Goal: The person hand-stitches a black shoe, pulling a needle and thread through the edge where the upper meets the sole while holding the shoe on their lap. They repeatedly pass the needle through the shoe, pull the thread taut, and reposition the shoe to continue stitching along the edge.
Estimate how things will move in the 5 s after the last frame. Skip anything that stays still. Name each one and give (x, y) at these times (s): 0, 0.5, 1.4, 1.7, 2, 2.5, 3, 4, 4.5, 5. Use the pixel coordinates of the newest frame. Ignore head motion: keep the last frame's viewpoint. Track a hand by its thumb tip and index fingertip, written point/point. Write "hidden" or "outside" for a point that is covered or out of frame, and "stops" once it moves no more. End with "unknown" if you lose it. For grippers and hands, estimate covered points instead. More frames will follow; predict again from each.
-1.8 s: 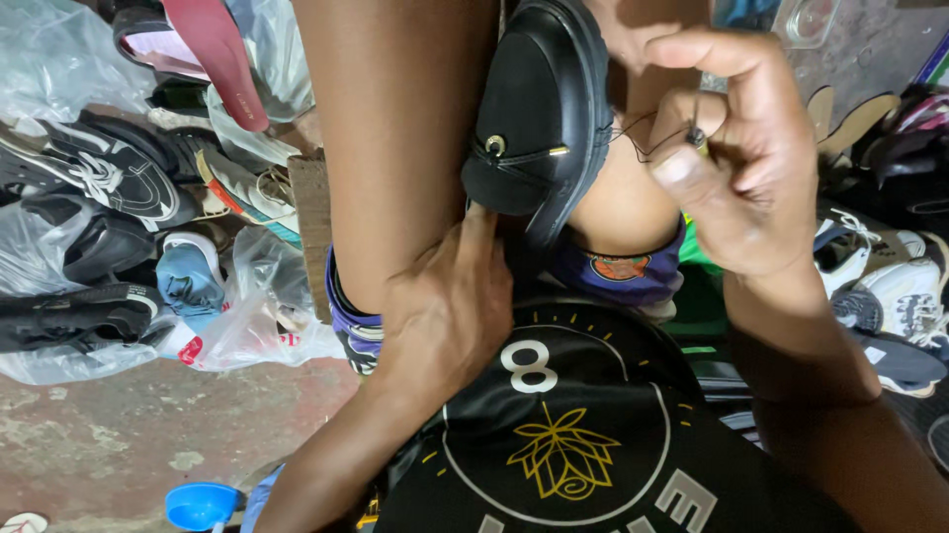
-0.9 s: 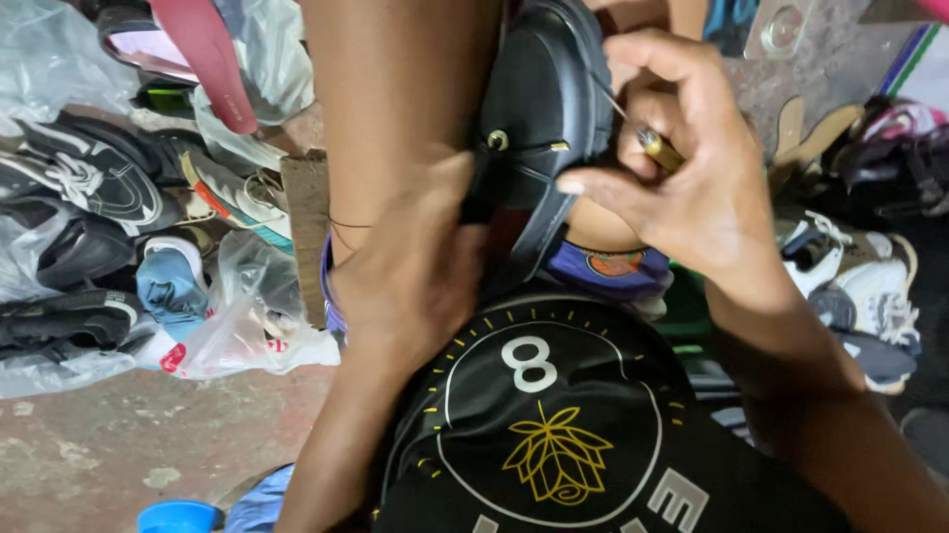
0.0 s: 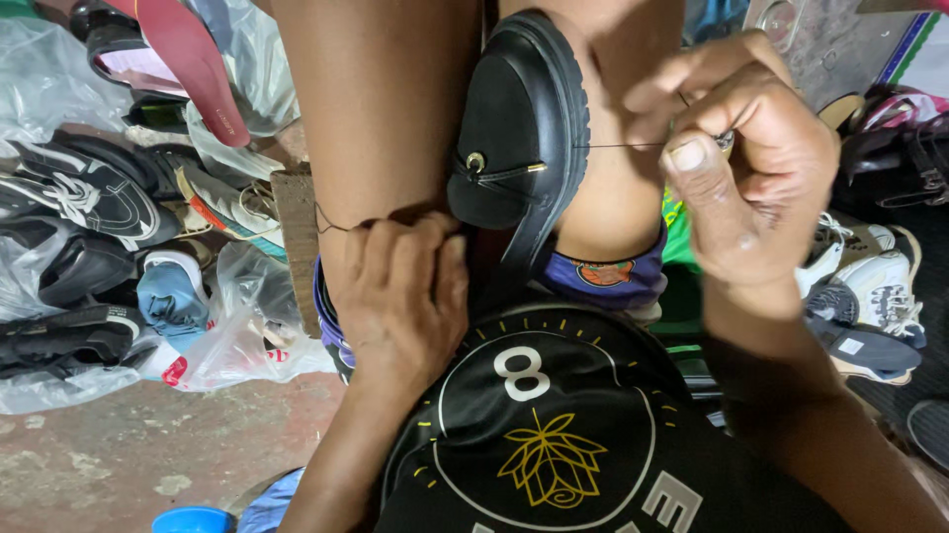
black leather shoe: (519, 145) (519, 145) (512, 145) (519, 141) (518, 141) (518, 140) (522, 141) (550, 150) (549, 157) (547, 145)
stitching awl with yellow handle: (721, 139) (581, 121) (721, 139) (620, 145) (613, 139) (594, 123) (639, 104) (683, 134) (680, 157) (648, 147)
black thread: (623, 145) (326, 215) (403, 214) (476, 158) (466, 161) (453, 186) (398, 219) (329, 224) (412, 256) (625, 154)
left hand: (454, 236)/(441, 229) (471, 246)/(443, 274) (545, 276)/(511, 169) (539, 241)/(505, 129) (532, 246)/(499, 138) (519, 249)/(492, 140) (471, 275)/(473, 233) (383, 284)/(395, 289) (521, 226)/(542, 226) (526, 211)/(549, 203)
right hand: (650, 149)/(654, 157) (533, 90)/(561, 124) (701, 109)/(675, 90) (634, 154)/(610, 124) (637, 152)/(600, 116) (633, 119)/(597, 112) (597, 125)/(601, 111) (654, 137)/(649, 127) (674, 169)/(653, 148) (671, 160)/(648, 133)

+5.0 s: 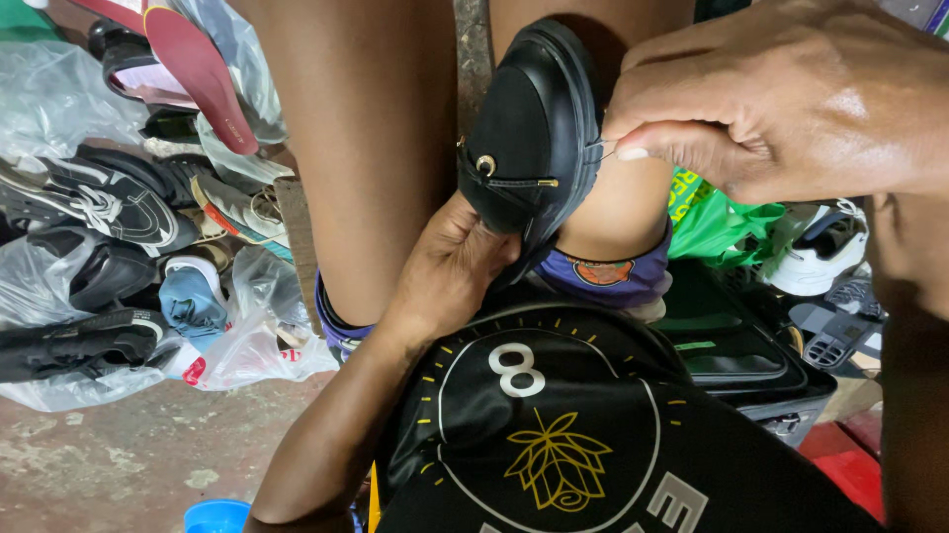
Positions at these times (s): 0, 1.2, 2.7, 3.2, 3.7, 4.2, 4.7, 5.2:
black leather shoe: (531, 145) (513, 139) (482, 75) (482, 75) (482, 75) (482, 75) (497, 141) (494, 146)
stitching awl with yellow handle: (623, 145) (630, 122) (656, 164) (700, 112) (701, 118) (703, 125) (619, 135) (608, 126)
black thread: (605, 152) (594, 129) (584, 159) (586, 147) (590, 130) (605, 129) (583, 144) (379, 241)
left hand: (507, 212)/(532, 204) (492, 212)/(494, 247) (529, 178)/(527, 75) (606, 213)/(554, 52) (616, 213)/(544, 30) (401, 236)/(398, 218) (474, 240)/(444, 265) (275, 276)/(259, 298)
right hand: (646, 158)/(622, 132) (584, 154)/(644, 100) (607, 181)/(624, 172) (651, 94)/(659, 94) unknown

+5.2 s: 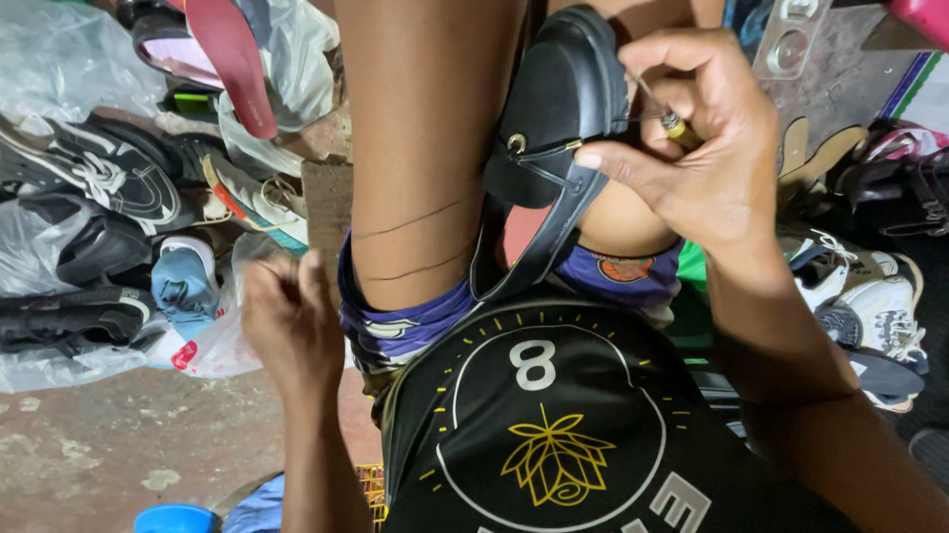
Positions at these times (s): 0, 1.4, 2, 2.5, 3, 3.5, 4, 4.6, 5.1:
black leather shoe: (556, 133) (550, 129) (550, 129) (557, 123) (557, 127) (547, 124) (558, 134) (616, 149) (622, 140)
stitching awl with yellow handle: (670, 121) (630, 116) (707, 96) (638, 118) (630, 106) (619, 105) (688, 93) (770, 134) (751, 143)
black thread: (415, 225) (372, 190) (375, 194) (432, 187) (432, 189) (433, 198) (424, 195) hidden hidden
left hand: (309, 250)/(290, 272) (501, 209)/(473, 230) (497, 231)/(458, 188) (556, 197)/(516, 90) (552, 210)/(518, 103) (531, 230)/(527, 173) (472, 266)/(471, 214) (515, 216)/(504, 183) (493, 229)/(510, 239)
right hand: (584, 158)/(636, 67) (580, 84)/(609, 116) (729, 23)/(709, 49) (658, 129)/(641, 100) (673, 127)/(638, 103) (652, 103)/(626, 96) (646, 110)/(637, 98) (722, 134)/(723, 125) (729, 148)/(719, 134)

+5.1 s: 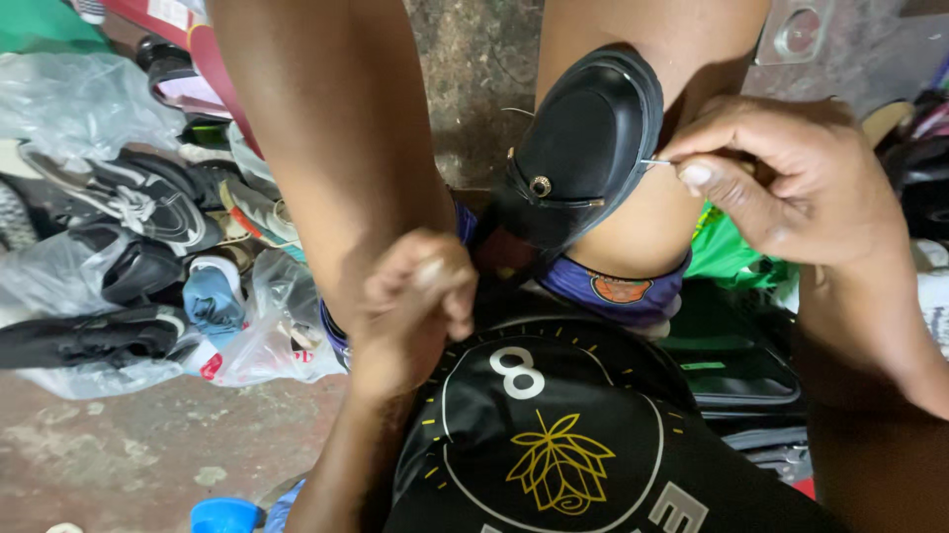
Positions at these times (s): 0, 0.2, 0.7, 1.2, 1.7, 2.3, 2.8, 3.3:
black leather shoe: (578, 163) (569, 167) (562, 163) (547, 158) (544, 156) (537, 161) (557, 95) (557, 95)
stitching awl with yellow handle: (704, 163) (691, 181) (660, 174) (625, 167) (651, 160) (728, 161) (687, 198) (763, 196)
black thread: hidden hidden (637, 179) (632, 170) (625, 159) (644, 159) (643, 155) (652, 188)
left hand: (440, 265)/(460, 272) (505, 250)/(519, 247) (546, 231)/(561, 222) (538, 222)/(546, 225) (528, 234)/(537, 240) (474, 261)/(463, 220) (604, 190)/(627, 159) (575, 225)/(631, 116)
right hand: (682, 169)/(672, 155) (678, 185)/(672, 167) (699, 192)/(671, 165) (686, 200)/(650, 168) (611, 178)/(677, 154) (692, 177)/(762, 170) (625, 228)/(680, 186) (679, 214)/(691, 207)

